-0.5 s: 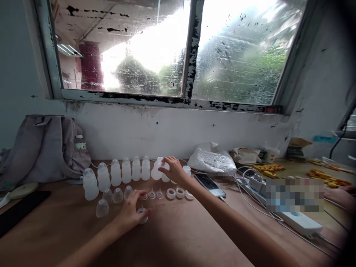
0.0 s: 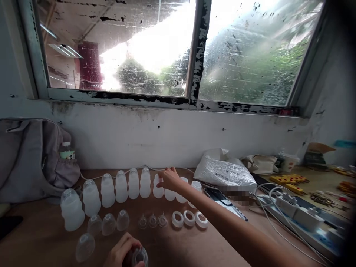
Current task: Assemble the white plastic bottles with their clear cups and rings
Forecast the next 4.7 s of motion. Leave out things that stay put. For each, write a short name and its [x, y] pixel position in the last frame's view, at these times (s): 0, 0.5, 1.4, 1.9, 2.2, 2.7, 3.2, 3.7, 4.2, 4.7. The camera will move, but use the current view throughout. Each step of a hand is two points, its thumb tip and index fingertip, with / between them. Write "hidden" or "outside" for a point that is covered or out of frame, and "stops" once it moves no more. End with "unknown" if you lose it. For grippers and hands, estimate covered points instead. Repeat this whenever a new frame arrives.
white plastic ring: [139, 265] [140, 260] outside outside [169, 257] [184, 238] [181, 238] [182, 235] [180, 235] [182, 240]
clear bottle nipple: [139, 261] [140, 255] outside [145, 264] [143, 253] [139, 239] stops
right hand: [158, 187]/[160, 180] [160, 186]/[159, 171] outside/[146, 266] outside/[155, 261] unknown

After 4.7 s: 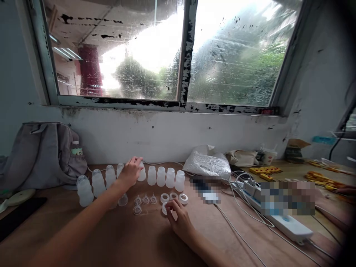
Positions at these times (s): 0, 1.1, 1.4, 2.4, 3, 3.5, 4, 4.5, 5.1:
white plastic bottle: [141, 174] [171, 213] [169, 217] [167, 223] [164, 228] [166, 214] [168, 217] [169, 216] [167, 221]
clear dome cup: hidden [112, 225] [112, 207] [108, 213] stops
white plastic ring: hidden [157, 213] [156, 218] [153, 224] [148, 230] [152, 213] [153, 219] [154, 216] [152, 223]
left hand: [142, 166]/[143, 160] [116, 228]/[113, 219] [113, 212]/[114, 205] [156, 234]/[156, 217] [150, 227]/[149, 237] [146, 214]/[145, 218] [145, 221]/[145, 226] [150, 232]/[148, 215] [147, 222]/[144, 231]
right hand: [169, 210]/[166, 210] [176, 198]/[175, 204] [173, 203]/[172, 209] [170, 207]/[169, 214] [168, 217]/[166, 218] [172, 202]/[170, 208] [171, 202]/[170, 210] [171, 202]/[169, 209] [170, 205]/[171, 213]

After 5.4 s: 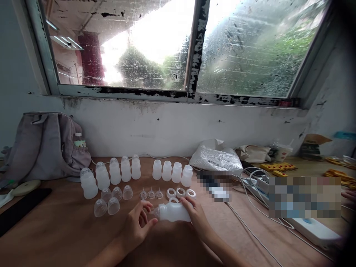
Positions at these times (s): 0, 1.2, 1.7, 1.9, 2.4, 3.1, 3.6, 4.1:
white plastic bottle: [177, 213] [177, 194] [172, 194] [152, 172] [148, 170] stops
white plastic ring: [162, 212] [152, 221] [152, 221] [152, 221] [152, 221] [152, 222] [165, 224] [166, 227]
clear bottle nipple: [155, 212] [152, 216] [152, 216] [152, 216] [152, 216] [152, 218] [159, 224] [159, 226]
left hand: [155, 217]/[153, 212] [153, 197]/[146, 202] [165, 180]/[164, 180] [151, 167]/[150, 168] [147, 164]/[148, 165] [160, 205]/[156, 201] [161, 227]/[160, 221] [159, 228]/[162, 224]
right hand: [182, 197]/[180, 205] [186, 192]/[176, 192] [185, 195]/[176, 192] [181, 200]/[177, 201] [173, 208]/[173, 210] [171, 212]/[171, 214] [166, 237]/[162, 218] [167, 239]/[163, 223]

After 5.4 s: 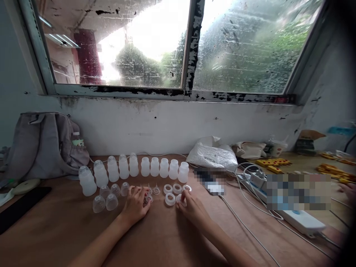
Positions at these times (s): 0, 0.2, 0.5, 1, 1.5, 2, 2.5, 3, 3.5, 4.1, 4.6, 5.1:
white plastic bottle: [133, 168] [133, 168] [133, 168] [133, 168] [132, 168] [162, 222] [165, 220] [189, 197] [175, 203] [172, 218] [172, 208] [170, 205]
clear dome cup: [133, 156] [133, 156] [133, 156] [134, 172] [134, 193] [136, 223] [137, 224] [107, 210] [123, 199] stops
white plastic ring: hidden hidden hidden hidden hidden [144, 223] [147, 223] [175, 192] [160, 200] [157, 219] [155, 205] [154, 199]
clear bottle nipple: hidden hidden hidden hidden hidden hidden hidden [168, 190] [154, 199] [151, 201] [149, 203] [148, 197]
left hand: [148, 199]/[150, 193] [149, 200]/[150, 193] [149, 200]/[150, 192] [137, 165]/[138, 157] [131, 166]/[133, 158] [138, 231]/[141, 215] [140, 233]/[144, 214] [112, 215]/[114, 202] [122, 201]/[128, 190] [157, 224]/[156, 217] [151, 211]/[153, 194] [147, 188]/[143, 202]
right hand: [181, 202]/[182, 201] [181, 202]/[181, 197] [183, 202]/[182, 197] [181, 197]/[180, 194] [176, 203]/[175, 195] [165, 212]/[164, 215] [167, 209]/[166, 213] [191, 187]/[190, 193] [178, 194]/[178, 200] [178, 207]/[176, 213] [176, 202]/[174, 203] [177, 195]/[174, 201]

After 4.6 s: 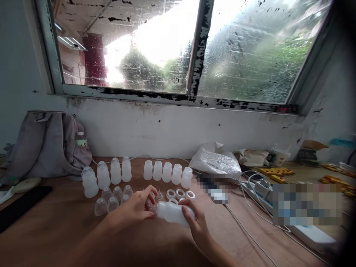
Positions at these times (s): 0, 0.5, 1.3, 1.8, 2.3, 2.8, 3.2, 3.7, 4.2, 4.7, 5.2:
white plastic bottle: [177, 214] [175, 211] [176, 209] [176, 199] [155, 168] [139, 170] stops
white plastic ring: [161, 210] [160, 204] [156, 199] [157, 226] [157, 226] [157, 226] [157, 226] [158, 226] [152, 228] [152, 229] [151, 221]
clear bottle nipple: [154, 208] [154, 202] [150, 196] [157, 222] [157, 222] [157, 222] [157, 222] [158, 223] [156, 224] [155, 226] [163, 203]
left hand: [157, 216]/[159, 199] [153, 192]/[148, 206] [150, 187]/[144, 200] [163, 205]/[158, 205] [156, 166]/[153, 166] [140, 166]/[139, 167] [140, 165]/[139, 164] [153, 228]/[158, 215] [156, 232]/[156, 225] [158, 234]/[158, 222] [152, 227]/[156, 214]
right hand: [182, 208]/[179, 209] [182, 201]/[179, 207] [186, 199]/[181, 203] [186, 197]/[176, 198] [186, 200]/[179, 195] [177, 209]/[173, 208] [174, 211]/[171, 211] [160, 227]/[159, 220] [158, 228]/[156, 224] [163, 229]/[159, 224] [166, 206]/[163, 202]

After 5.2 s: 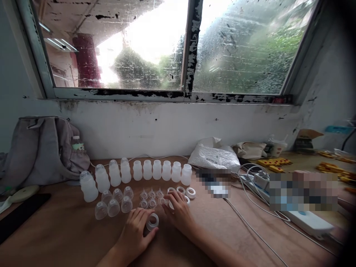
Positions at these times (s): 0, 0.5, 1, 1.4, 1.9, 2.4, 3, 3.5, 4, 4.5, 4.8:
white plastic bottle: [126, 174] [126, 174] [126, 174] [126, 174] [126, 174] [125, 175] [160, 225] [164, 244] [169, 258] [194, 213] [177, 206]
white plastic ring: [152, 221] [150, 221] [155, 219] [196, 205] [194, 203] [197, 206] stops
clear dome cup: [125, 161] [125, 161] [125, 161] [125, 161] [125, 161] [129, 180] [138, 219] [135, 244] [136, 260] [89, 213] [90, 207]
left hand: [154, 227]/[156, 213] [154, 227]/[155, 212] [156, 233]/[155, 212] [155, 229]/[157, 214] [151, 223]/[156, 213] [127, 162]/[125, 158] [144, 222]/[139, 209] [140, 257]/[140, 244] outside/[134, 260] [92, 217]/[92, 205] [88, 212]/[90, 202]
right hand: [166, 204]/[164, 201] [163, 202]/[160, 196] [166, 226]/[159, 222] [197, 208]/[193, 203] [195, 204]/[193, 200] [173, 200]/[169, 198] [162, 228]/[159, 204] [166, 255]/[156, 228] outside/[161, 237] [194, 217]/[189, 200] [177, 212]/[174, 196]

